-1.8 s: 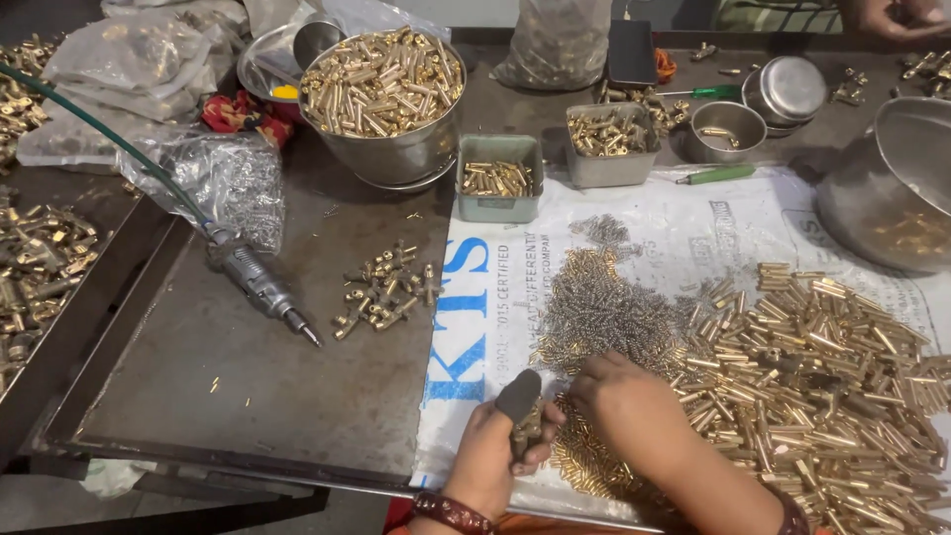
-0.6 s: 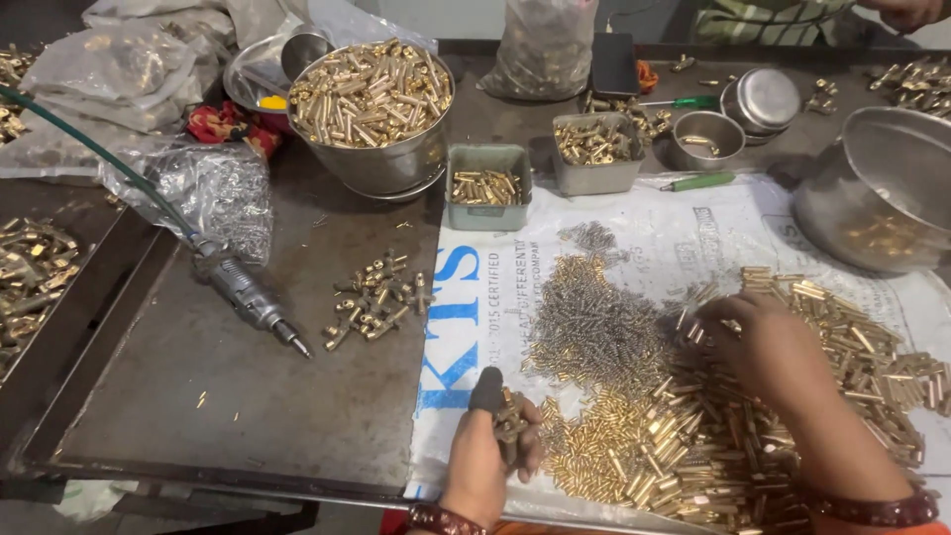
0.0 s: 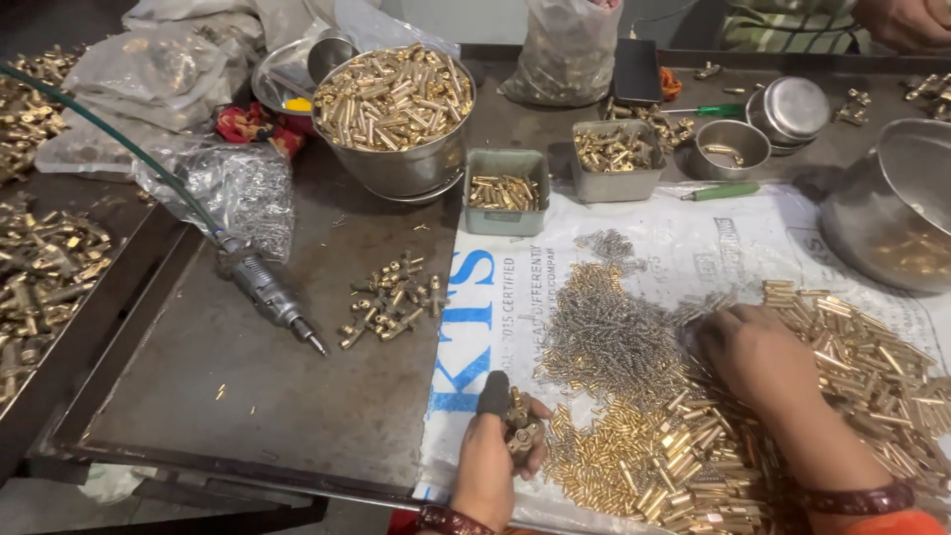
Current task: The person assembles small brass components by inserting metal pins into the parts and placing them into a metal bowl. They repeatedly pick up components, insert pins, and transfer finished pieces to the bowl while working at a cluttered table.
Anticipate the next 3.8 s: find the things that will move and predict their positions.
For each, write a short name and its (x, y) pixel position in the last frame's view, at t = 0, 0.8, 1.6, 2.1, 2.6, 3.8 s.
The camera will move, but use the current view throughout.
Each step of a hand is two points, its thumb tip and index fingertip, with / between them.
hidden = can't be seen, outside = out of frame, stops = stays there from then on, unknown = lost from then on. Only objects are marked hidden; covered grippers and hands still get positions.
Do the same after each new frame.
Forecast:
bunch of brass valve fittings: (520, 427) (533, 433) (510, 413) (511, 413) (509, 413) (465, 410)
left hand: (492, 381)/(542, 416) (506, 390)/(537, 429) (516, 409)/(525, 397) (509, 399)/(526, 393) (511, 404)/(519, 390) (545, 454)/(560, 415)
right hand: (702, 341)/(712, 327) (560, 439)/(548, 434) (611, 404)/(601, 385) (567, 431)/(561, 416) (531, 454)/(539, 438) (852, 422)/(863, 392)

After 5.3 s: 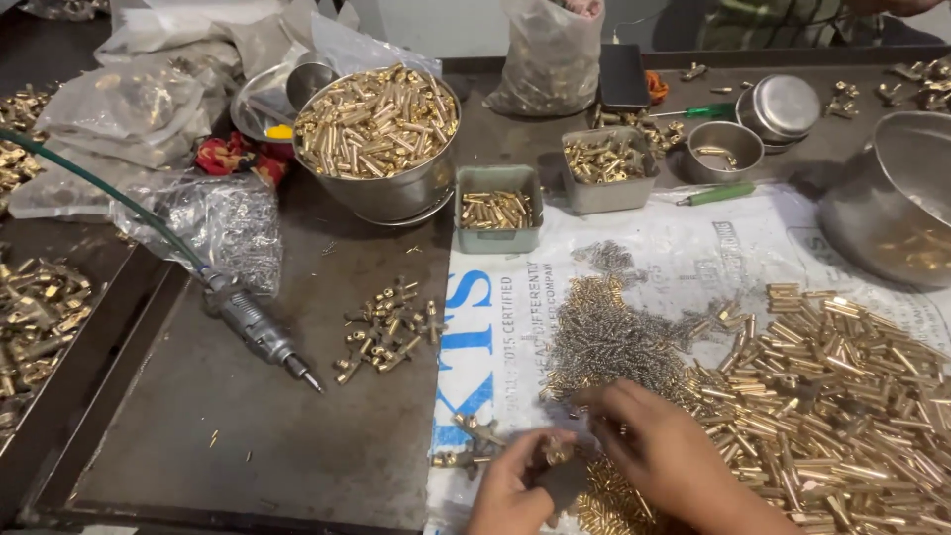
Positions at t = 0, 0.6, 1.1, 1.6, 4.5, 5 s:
handful of brass valve fittings: (554, 452) (572, 472) (577, 474) (556, 469) hidden hidden
left hand: (570, 483)/(569, 445) (590, 507)/(590, 476) (584, 510)/(577, 462) (560, 492)/(570, 460) unknown
right hand: (595, 438)/(578, 407) (606, 489)/(600, 486) (630, 505)/(598, 483) (740, 351)/(751, 349) (620, 446)/(613, 431) (606, 432)/(606, 417)

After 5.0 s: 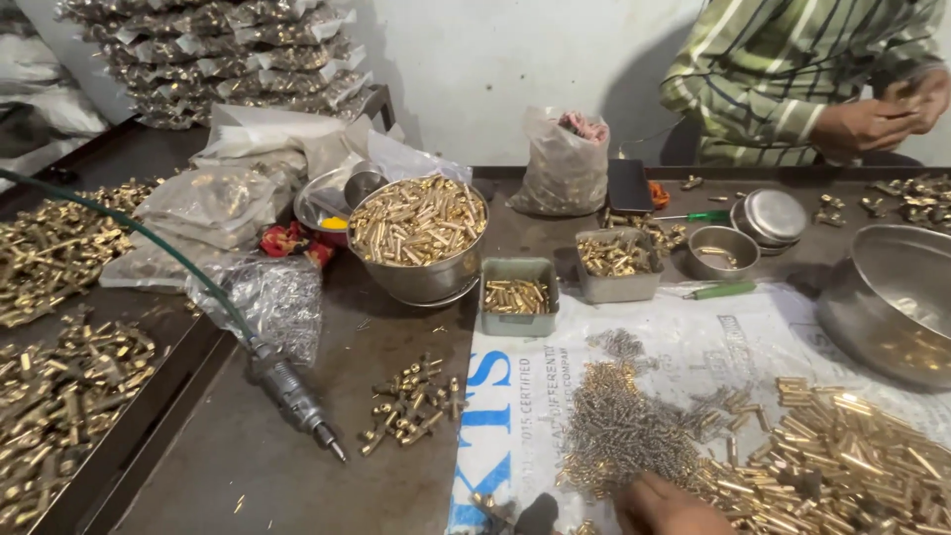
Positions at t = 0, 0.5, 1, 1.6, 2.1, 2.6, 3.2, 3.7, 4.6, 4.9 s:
right hand: (623, 523)/(623, 508) outside (647, 506)/(654, 504) (651, 498)/(654, 475) (619, 528)/(611, 506) (609, 525)/(615, 509) outside/(612, 516) outside (659, 499)/(651, 491) outside

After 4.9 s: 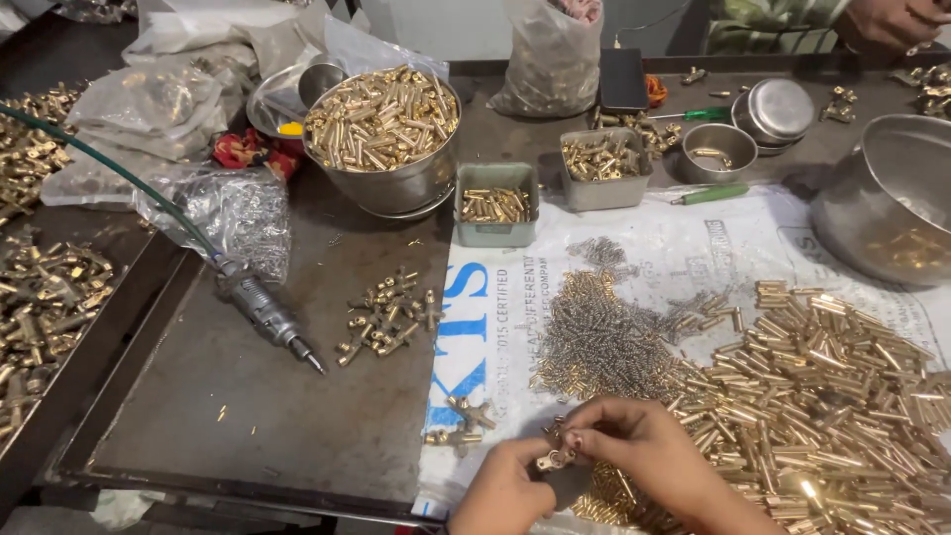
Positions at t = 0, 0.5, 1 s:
handful of brass valve fittings: (557, 450) (546, 490) (518, 469)
left hand: (573, 484)/(581, 463) (552, 456)/(563, 477) (515, 413)/(539, 452)
right hand: (578, 440)/(568, 439) (563, 480)/(555, 455) (583, 433)/(559, 417)

